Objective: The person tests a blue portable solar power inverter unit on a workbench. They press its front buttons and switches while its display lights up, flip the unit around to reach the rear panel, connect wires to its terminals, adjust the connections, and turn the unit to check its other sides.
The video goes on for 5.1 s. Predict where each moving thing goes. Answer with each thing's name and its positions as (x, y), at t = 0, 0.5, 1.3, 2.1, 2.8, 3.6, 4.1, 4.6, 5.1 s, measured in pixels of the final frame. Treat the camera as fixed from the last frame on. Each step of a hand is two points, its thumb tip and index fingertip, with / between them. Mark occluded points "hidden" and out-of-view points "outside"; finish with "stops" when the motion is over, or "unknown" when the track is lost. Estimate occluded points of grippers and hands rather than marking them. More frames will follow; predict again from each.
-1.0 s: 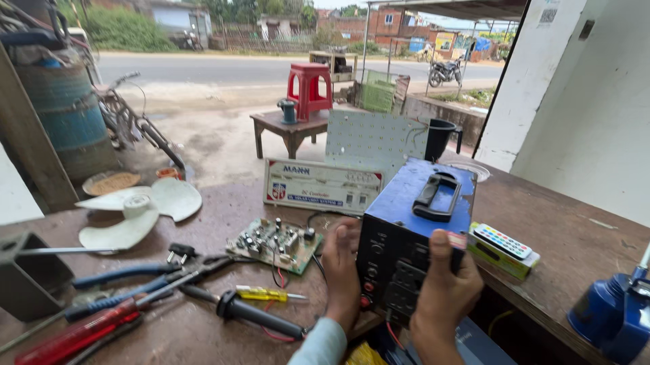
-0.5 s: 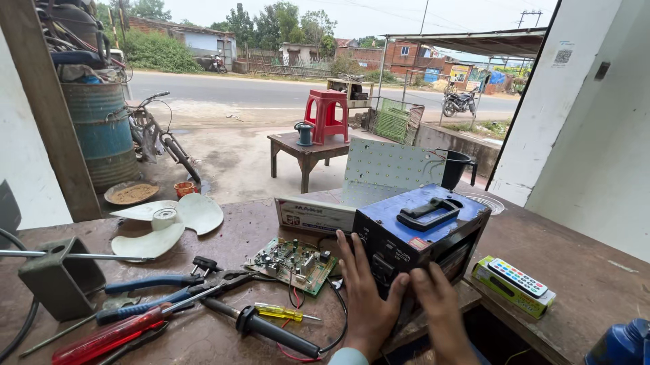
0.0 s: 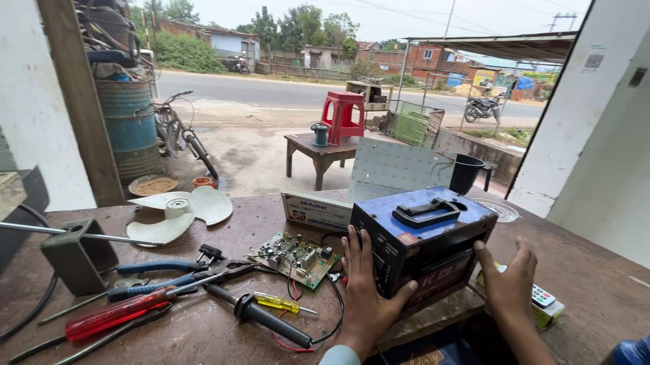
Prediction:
blue portable solar inverter unit: (421, 251) (418, 242) (415, 241) stops
left hand: (413, 285)/(360, 230) (385, 260)/(347, 228) (396, 271)/(350, 232) (397, 274)/(351, 232) (386, 258)/(349, 232) (394, 249)/(350, 245) stops
right hand: (478, 243)/(522, 236) (450, 273)/(464, 266) (428, 271)/(470, 266) (429, 272)/(471, 266) (413, 249)/(453, 243) (413, 246)/(422, 255) (412, 248)/(415, 250) (425, 248)/(427, 249) (422, 247)/(421, 250)

